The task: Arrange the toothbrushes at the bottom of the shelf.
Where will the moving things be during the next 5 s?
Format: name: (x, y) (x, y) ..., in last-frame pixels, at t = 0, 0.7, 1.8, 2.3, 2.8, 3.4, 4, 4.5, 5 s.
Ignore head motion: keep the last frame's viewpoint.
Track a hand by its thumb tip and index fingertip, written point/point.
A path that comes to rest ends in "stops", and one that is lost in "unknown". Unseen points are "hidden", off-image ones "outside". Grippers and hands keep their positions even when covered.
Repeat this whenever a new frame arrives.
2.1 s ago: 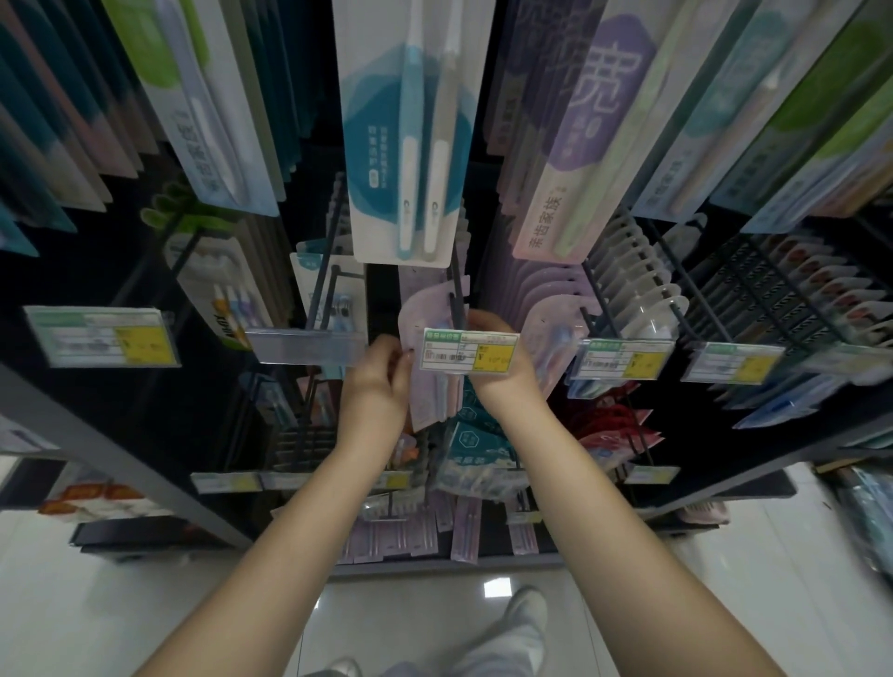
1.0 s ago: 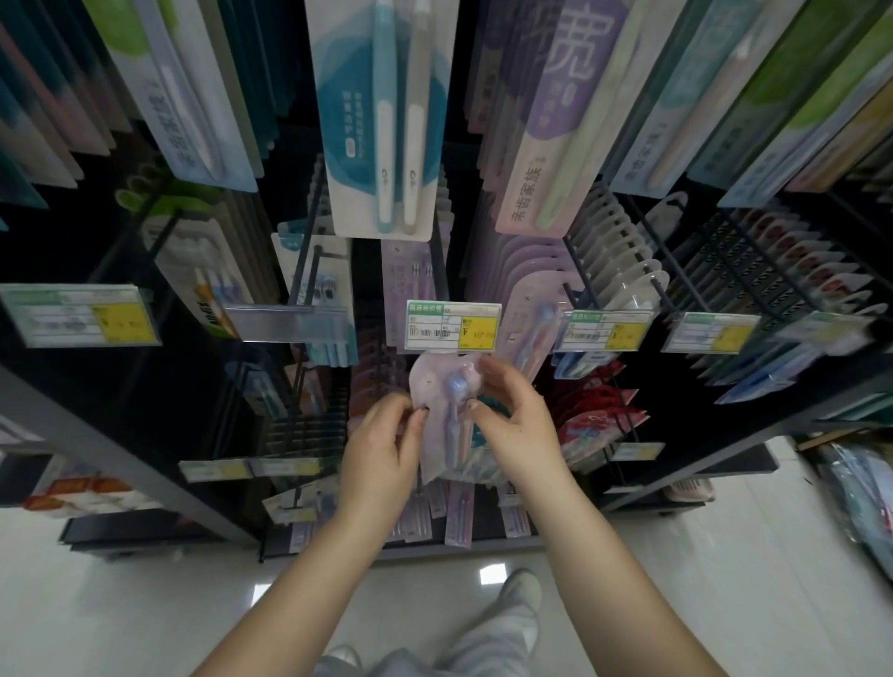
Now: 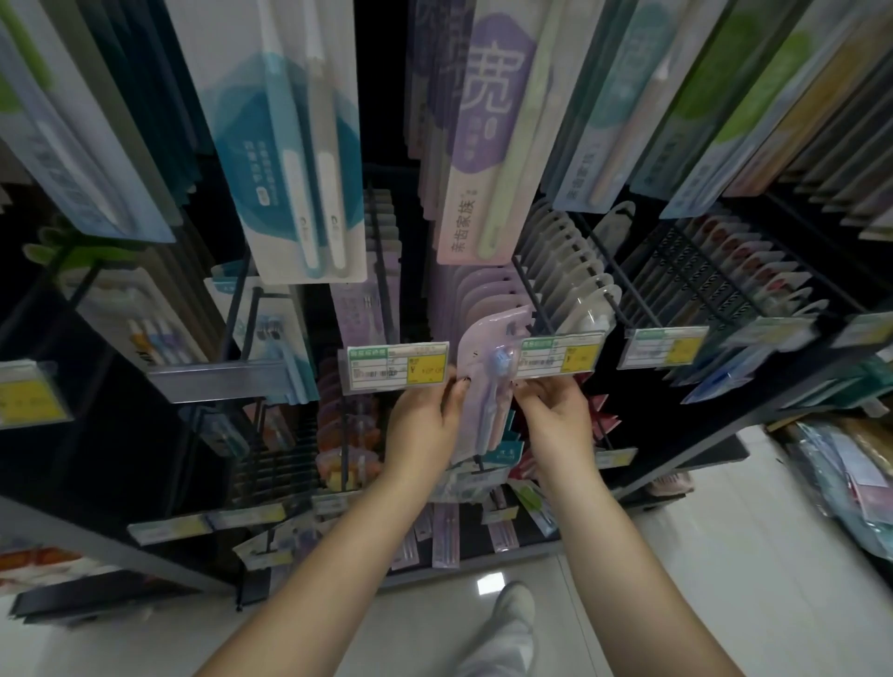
lilac toothbrush pack: (486, 381) (496, 368) (488, 350) (488, 350) (488, 350) (488, 350) (488, 350) hidden hidden
lilac toothbrush pack: (363, 315) (363, 315) (361, 324) (357, 325) (357, 337) (401, 398) (443, 412) (475, 401) (489, 399)
left hand: (461, 377)/(460, 382) (473, 360)/(466, 368) (353, 331)/(346, 304) (362, 322)/(357, 331) (361, 354)/(360, 362) (381, 400)/(388, 400) (422, 400)/(428, 402) (452, 377)/(452, 380) (475, 380)/(474, 396)

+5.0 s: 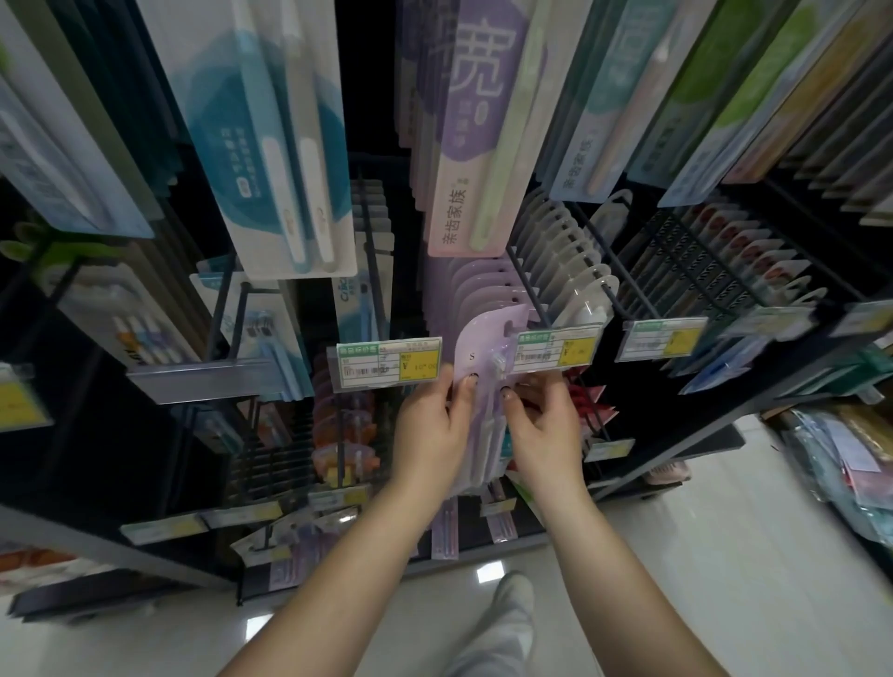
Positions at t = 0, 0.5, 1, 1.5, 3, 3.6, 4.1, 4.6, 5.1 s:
lilac toothbrush pack: (484, 394) (504, 390) (497, 376) (492, 369) (499, 367) (489, 376) stops
left hand: (470, 374)/(469, 391) (494, 369)/(494, 378) (483, 362)/(481, 373) (478, 357)/(479, 362) (488, 366)/(478, 378) (470, 366)/(456, 378) (353, 398)/(347, 395) (218, 372)/(213, 366) (250, 302)/(227, 284)
right hand: (504, 389)/(512, 365) (521, 382)/(530, 354) (504, 384)/(512, 354) (497, 389)/(501, 360) (516, 377)/(505, 374) (505, 390)/(528, 356) (489, 438)/(534, 408) (427, 438)/(443, 403) (357, 379)/(352, 354)

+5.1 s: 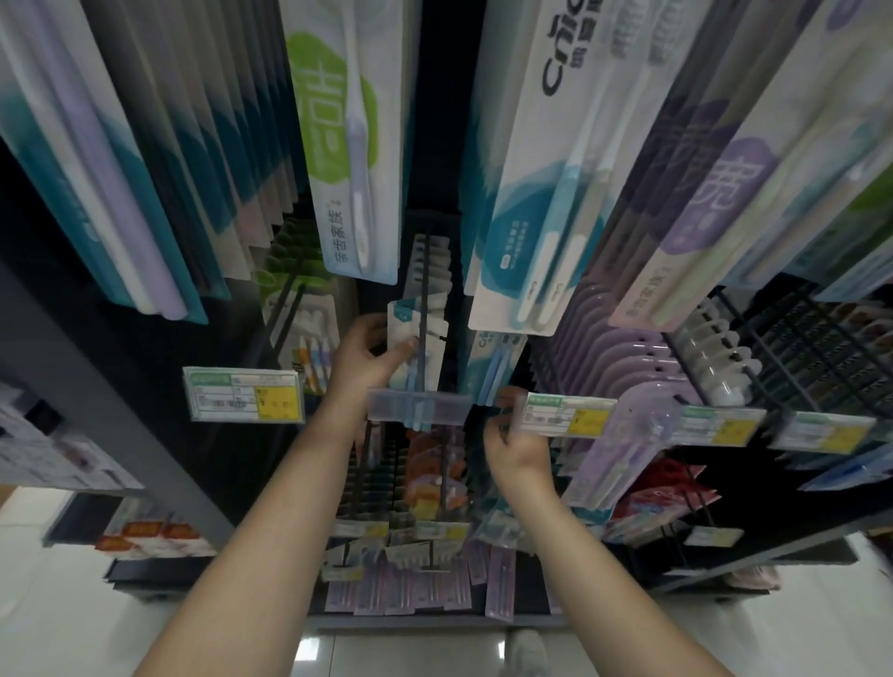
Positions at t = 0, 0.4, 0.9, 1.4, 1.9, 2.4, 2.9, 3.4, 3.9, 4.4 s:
bunch of teal packs with blue toothbrushes: (417, 359) (416, 369) (414, 408) (410, 415) (402, 408) (389, 408) (406, 435) (450, 461) (470, 452) (499, 446)
left hand: (412, 338)/(391, 318) (426, 344)/(417, 323) (419, 358)/(422, 347) (406, 361)/(408, 344) (399, 357)/(398, 337) (382, 358)/(377, 341) (393, 389)/(391, 371) (429, 396)/(423, 383) (457, 394)/(453, 389) (483, 375)/(482, 379)
right hand: (491, 419)/(487, 395) (444, 382)/(462, 339) (439, 378)/(441, 350) (431, 358)/(420, 358) (430, 373)/(426, 364) (407, 368)/(401, 359) (416, 406)/(413, 398) (453, 409)/(461, 412) (491, 407)/(484, 404) (526, 423)/(527, 416)

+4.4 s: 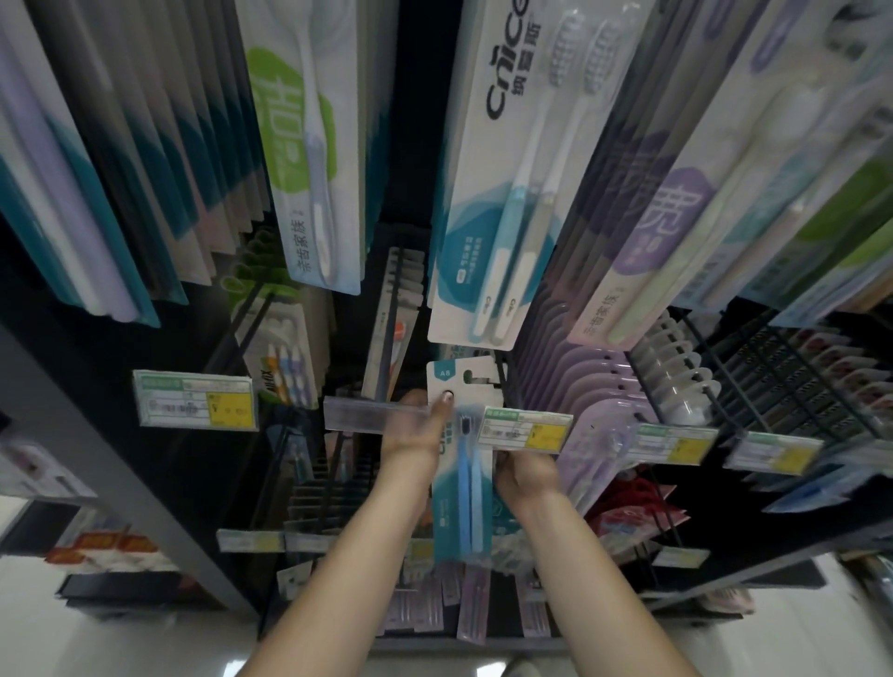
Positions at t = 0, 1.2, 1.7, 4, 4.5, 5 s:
bunch of teal packs with blue toothbrushes: (466, 461) (478, 446) (491, 414) (461, 418) (463, 401) (473, 395)
left hand: (450, 389)/(450, 392) (468, 359)/(475, 360) (461, 342)/(457, 330) (446, 391)/(448, 391) (441, 374)/(443, 378) (442, 376)/(441, 374)
right hand: (495, 438)/(495, 431) (518, 436)/(515, 429) (529, 441)/(528, 432) unknown

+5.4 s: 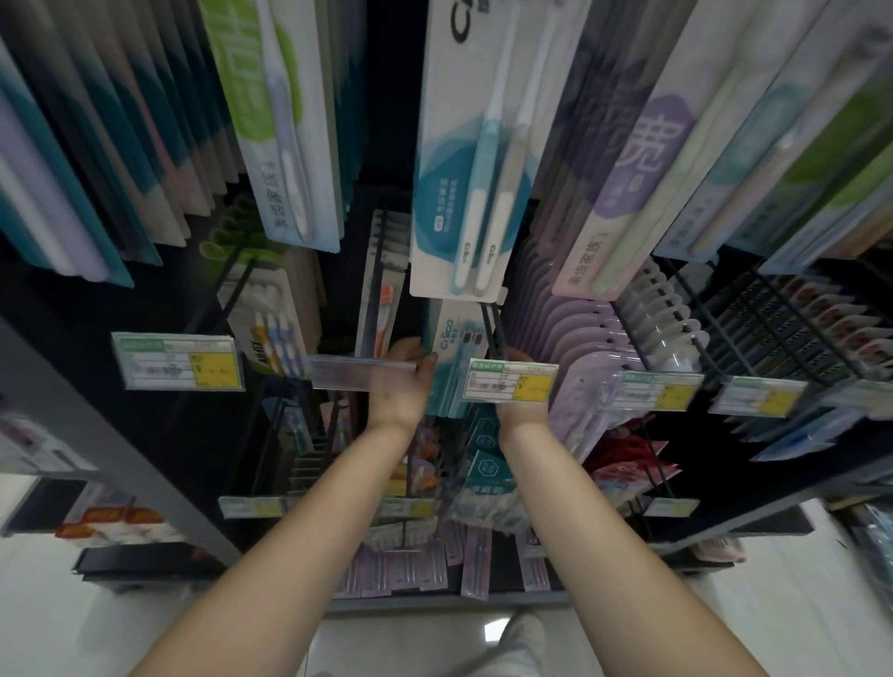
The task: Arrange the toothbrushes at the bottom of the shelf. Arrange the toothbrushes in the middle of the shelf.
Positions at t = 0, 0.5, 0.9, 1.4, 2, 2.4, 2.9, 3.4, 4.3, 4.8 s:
bunch of teal packs with blue toothbrushes: (455, 353) (445, 390) (440, 400) stops
Cnice pack with blue and grey toothbrushes: (481, 140) (481, 140) (481, 140) (481, 140) (488, 124) (485, 123) (485, 117) (482, 126) (476, 80) (476, 80)
green and white single toothbrush pack: (276, 105) (276, 105) (276, 105) (276, 105) (276, 105) (276, 105) (276, 105) (276, 105) (268, 51) (271, 44)
left hand: (429, 352)/(421, 339) (432, 379)/(431, 354) (443, 414)/(439, 382) (465, 405)/(486, 381) outside outside outside outside (223, 45)/(223, 9) (227, 27)/(223, 32)
right hand: (509, 380)/(508, 380) (503, 379)/(496, 364) (528, 404)/(511, 382) (610, 394)/(590, 384) outside/(579, 20) outside/(481, 25) outside/(478, 15) (571, 25)/(594, 14) (287, 68)/outside (297, 56)/outside

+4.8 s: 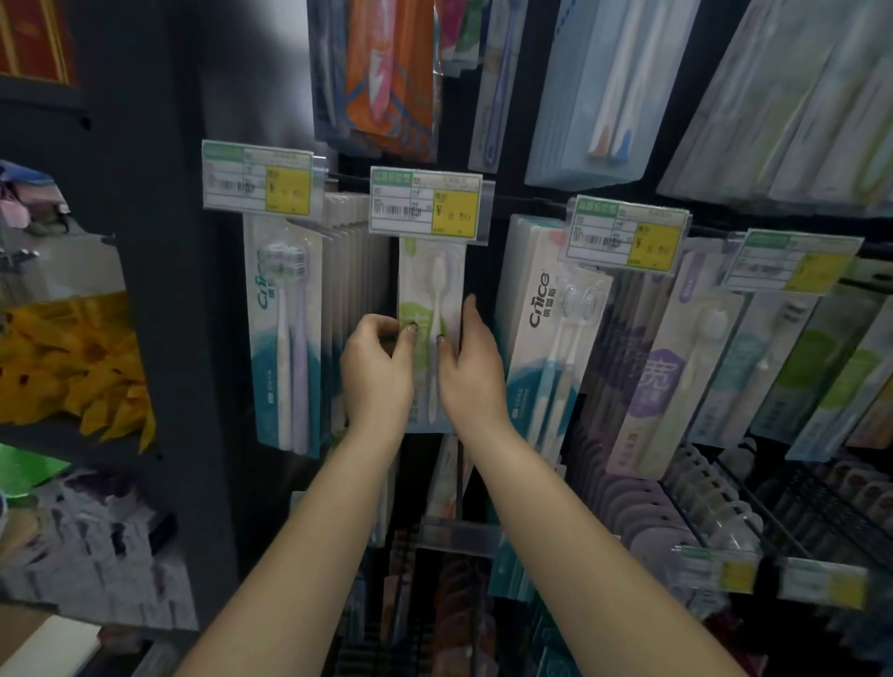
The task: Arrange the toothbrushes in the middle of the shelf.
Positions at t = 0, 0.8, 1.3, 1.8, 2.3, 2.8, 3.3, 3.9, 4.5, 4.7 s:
Cnice pack with white and purple toothbrushes: (285, 335) (289, 311) (292, 318) (296, 314) (291, 318) (292, 318) (290, 322) (281, 337) stops
left hand: (409, 322)/(407, 324) (324, 334)/(250, 289) (325, 341)/(249, 300) (330, 343)/(259, 301) (330, 351)/(251, 305) (328, 346)/(249, 299) (329, 352)/(236, 304) (446, 379)/(418, 323) (531, 342)/(524, 327) (514, 334)/(513, 312)
right hand: (440, 331)/(471, 288) (350, 332)/(367, 288) (322, 312)/(318, 314) (326, 303)/(319, 316) (318, 286)/(321, 320) (317, 284)/(321, 319) (314, 296)/(308, 319) (449, 330)/(442, 329) (591, 342)/(607, 331) (577, 342)/(584, 321)

